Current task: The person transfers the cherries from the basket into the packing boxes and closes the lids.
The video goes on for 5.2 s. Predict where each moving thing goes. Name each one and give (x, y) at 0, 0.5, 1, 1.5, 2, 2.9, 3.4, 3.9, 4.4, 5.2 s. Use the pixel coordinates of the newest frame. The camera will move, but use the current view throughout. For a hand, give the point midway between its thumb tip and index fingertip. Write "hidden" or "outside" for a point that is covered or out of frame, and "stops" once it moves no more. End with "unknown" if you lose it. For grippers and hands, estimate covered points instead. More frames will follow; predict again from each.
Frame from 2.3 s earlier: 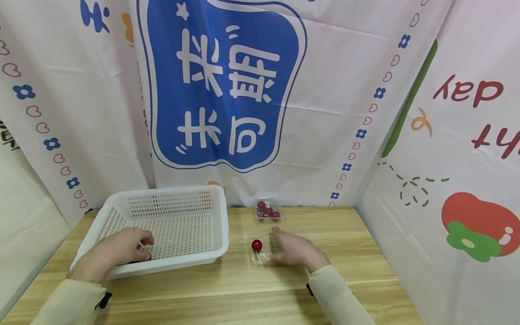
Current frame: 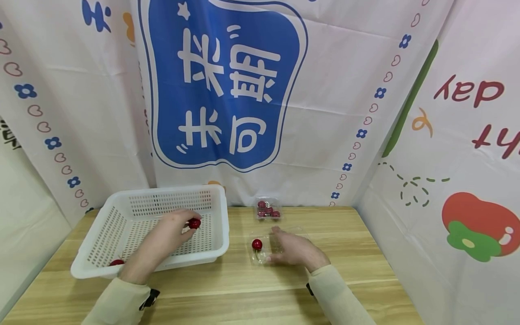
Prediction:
red cherry: (194, 223) (207, 223) (220, 224) (235, 228) (247, 232) (260, 245) (262, 255) stops
left hand: (192, 226) (205, 226) (217, 226) (232, 229) (243, 233) (252, 247) (252, 248) (246, 236) (229, 226) (189, 221)

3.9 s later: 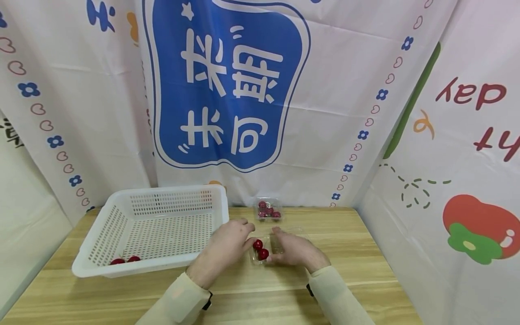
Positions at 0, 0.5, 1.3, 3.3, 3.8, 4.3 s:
left hand: (247, 236) (230, 226) (191, 221) unknown

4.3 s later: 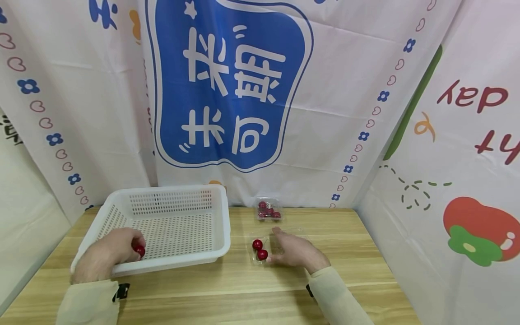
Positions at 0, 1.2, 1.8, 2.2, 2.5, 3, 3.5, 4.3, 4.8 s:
red cherry: (140, 251) (175, 222) (200, 224) (213, 227) (225, 231) (242, 236) (254, 241) (268, 247) (270, 246)
left hand: (134, 255) (170, 228) (194, 228) (207, 231) (219, 234) (235, 238) (248, 240) (262, 242) (261, 240)

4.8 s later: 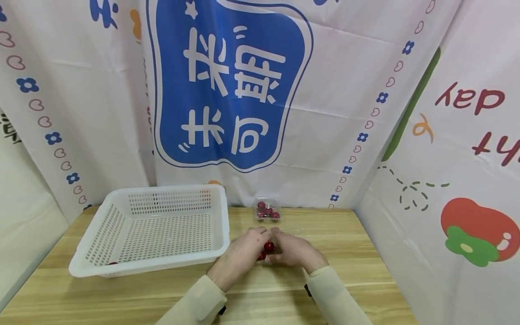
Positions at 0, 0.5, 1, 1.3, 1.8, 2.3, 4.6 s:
left hand: (260, 240) (251, 238) (234, 233) (220, 231) (200, 234) (177, 235) unknown

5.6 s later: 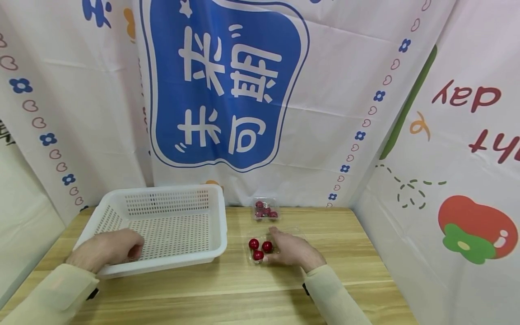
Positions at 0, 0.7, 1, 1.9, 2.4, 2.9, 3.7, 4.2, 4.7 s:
red cherry: hidden (147, 245) (162, 238) (199, 228) (216, 227) (234, 230) (252, 236) (261, 239) (263, 243)
left hand: (127, 257) (145, 252) (160, 245) (199, 233) (215, 230) (233, 232) (249, 239) (256, 240) (257, 241)

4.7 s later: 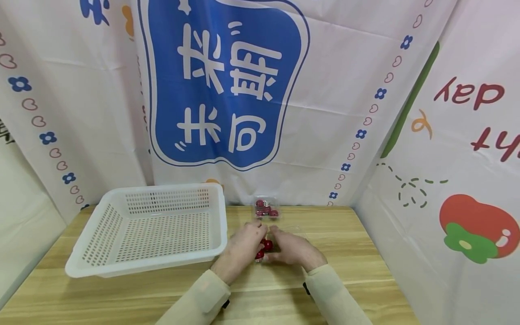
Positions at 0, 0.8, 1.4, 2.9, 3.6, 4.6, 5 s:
clear plastic clamshell box: (263, 250) (269, 248) (276, 245) (283, 244) (282, 244) (279, 248) (277, 246)
left hand: (257, 239) (257, 245) (262, 248) (267, 248) (267, 249) (254, 253) (255, 247)
right hand: (259, 244) (264, 241) (288, 220) (300, 212) (282, 220) (271, 242) (272, 246)

